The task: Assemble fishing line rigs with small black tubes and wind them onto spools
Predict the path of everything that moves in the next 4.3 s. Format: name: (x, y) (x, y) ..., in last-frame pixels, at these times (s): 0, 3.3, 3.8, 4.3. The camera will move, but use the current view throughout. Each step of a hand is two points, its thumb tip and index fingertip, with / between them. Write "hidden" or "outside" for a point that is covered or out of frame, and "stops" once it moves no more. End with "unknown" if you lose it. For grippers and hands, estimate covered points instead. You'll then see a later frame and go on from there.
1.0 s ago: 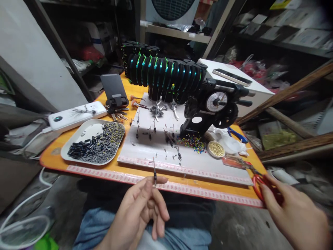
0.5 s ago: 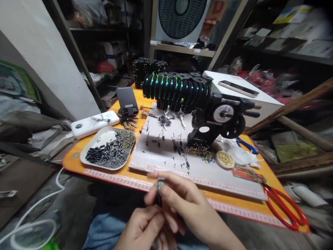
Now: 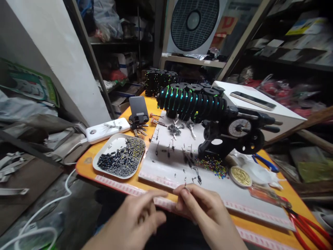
fishing line rig with black tube: (185, 185) hidden hidden (165, 184)
tiny brass swivel: hidden hidden (120, 182) (156, 219)
left hand: (165, 195)/(168, 182) (112, 167)/(113, 170) (119, 180)/(118, 183) (157, 213)/(153, 217)

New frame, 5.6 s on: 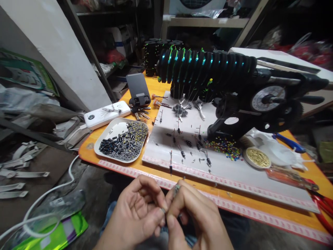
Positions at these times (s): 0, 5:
left hand: (168, 206)/(158, 195) (177, 213)/(183, 217)
right hand: (170, 216)/(173, 229) (188, 212)/(190, 206)

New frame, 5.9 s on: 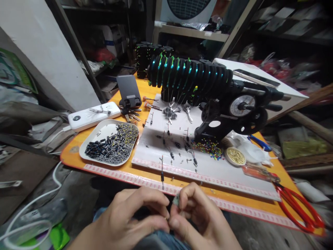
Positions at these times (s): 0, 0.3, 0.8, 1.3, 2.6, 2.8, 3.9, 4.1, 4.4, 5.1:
fishing line rig with black tube: (162, 178) (162, 176) (167, 168) (172, 169) (156, 161) (156, 160) (161, 161) (158, 162) stops
left hand: (166, 223)/(170, 215) (154, 218)/(185, 234) (153, 197)/(157, 192) (177, 201)/(192, 186) (165, 183)/(169, 189) (166, 182)/(173, 185) (171, 186)/(171, 193) (167, 187)/(176, 190) (165, 185)/(171, 192) (164, 185)/(168, 188)
right hand: (173, 211)/(181, 213) (168, 201)/(177, 205) unknown

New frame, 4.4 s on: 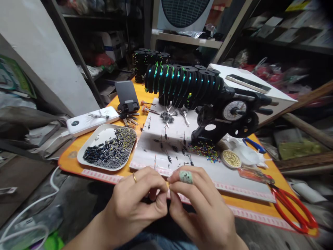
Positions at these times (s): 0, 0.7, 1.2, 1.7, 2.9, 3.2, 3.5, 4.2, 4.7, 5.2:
fishing line rig with black tube: (155, 166) (154, 167) (154, 171) (155, 170) (158, 172) (160, 170) (159, 173) (156, 172) (157, 172) (156, 176)
tiny brass swivel: (170, 190) (166, 190) (168, 193) (168, 194) (169, 197) (170, 201) (169, 197) stops
left hand: (162, 189)/(167, 196) (161, 189)/(164, 192) (161, 194)/(169, 193) (162, 194)/(168, 196) (163, 198)/(168, 202) (166, 198)/(169, 204) (165, 201)/(169, 204) (166, 196)/(168, 197) (164, 199)/(164, 204) (163, 196)/(157, 201)
right hand: (176, 192)/(168, 196) (174, 194)/(168, 190) (174, 194)/(171, 196) (176, 196)/(169, 194) (173, 195)/(170, 203) (172, 196)/(168, 205) (169, 197)/(169, 206) (174, 198)/(170, 203) (170, 197)/(168, 207) (168, 196)/(167, 205)

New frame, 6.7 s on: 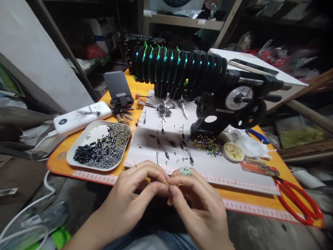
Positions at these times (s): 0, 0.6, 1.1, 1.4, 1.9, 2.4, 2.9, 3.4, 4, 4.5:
fishing line rig with black tube: (158, 162) (160, 156) (167, 158) (167, 155) (168, 156) (167, 156) (167, 156) (168, 154) (175, 179) (174, 179)
left hand: (160, 181)/(166, 187) (160, 168)/(163, 170) (167, 167)/(170, 172) (167, 168)/(171, 171) (166, 167)/(171, 171) (166, 167)/(171, 171) (166, 168)/(170, 171) (167, 168)/(171, 171) (181, 193)/(189, 186) (188, 188)/(198, 195)
right hand: (173, 188)/(169, 186) (178, 174)/(176, 172) (186, 177)/(184, 173) (188, 177)/(185, 173) (195, 179)/(191, 174) (198, 180)/(195, 176) (198, 181)/(196, 176) unknown

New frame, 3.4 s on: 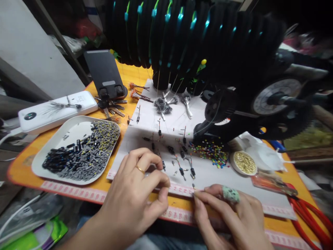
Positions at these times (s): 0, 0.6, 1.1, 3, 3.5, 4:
red-handled scissors: (311, 219) (311, 219) (311, 219) outside outside (318, 213)
fishing line rig with black tube: (163, 165) (170, 212) (169, 212) (155, 223) (156, 224) (152, 218)
left hand: (162, 185)/(166, 190) (177, 240)/(189, 220) (188, 236)/(202, 237) outside outside (165, 243)/outside

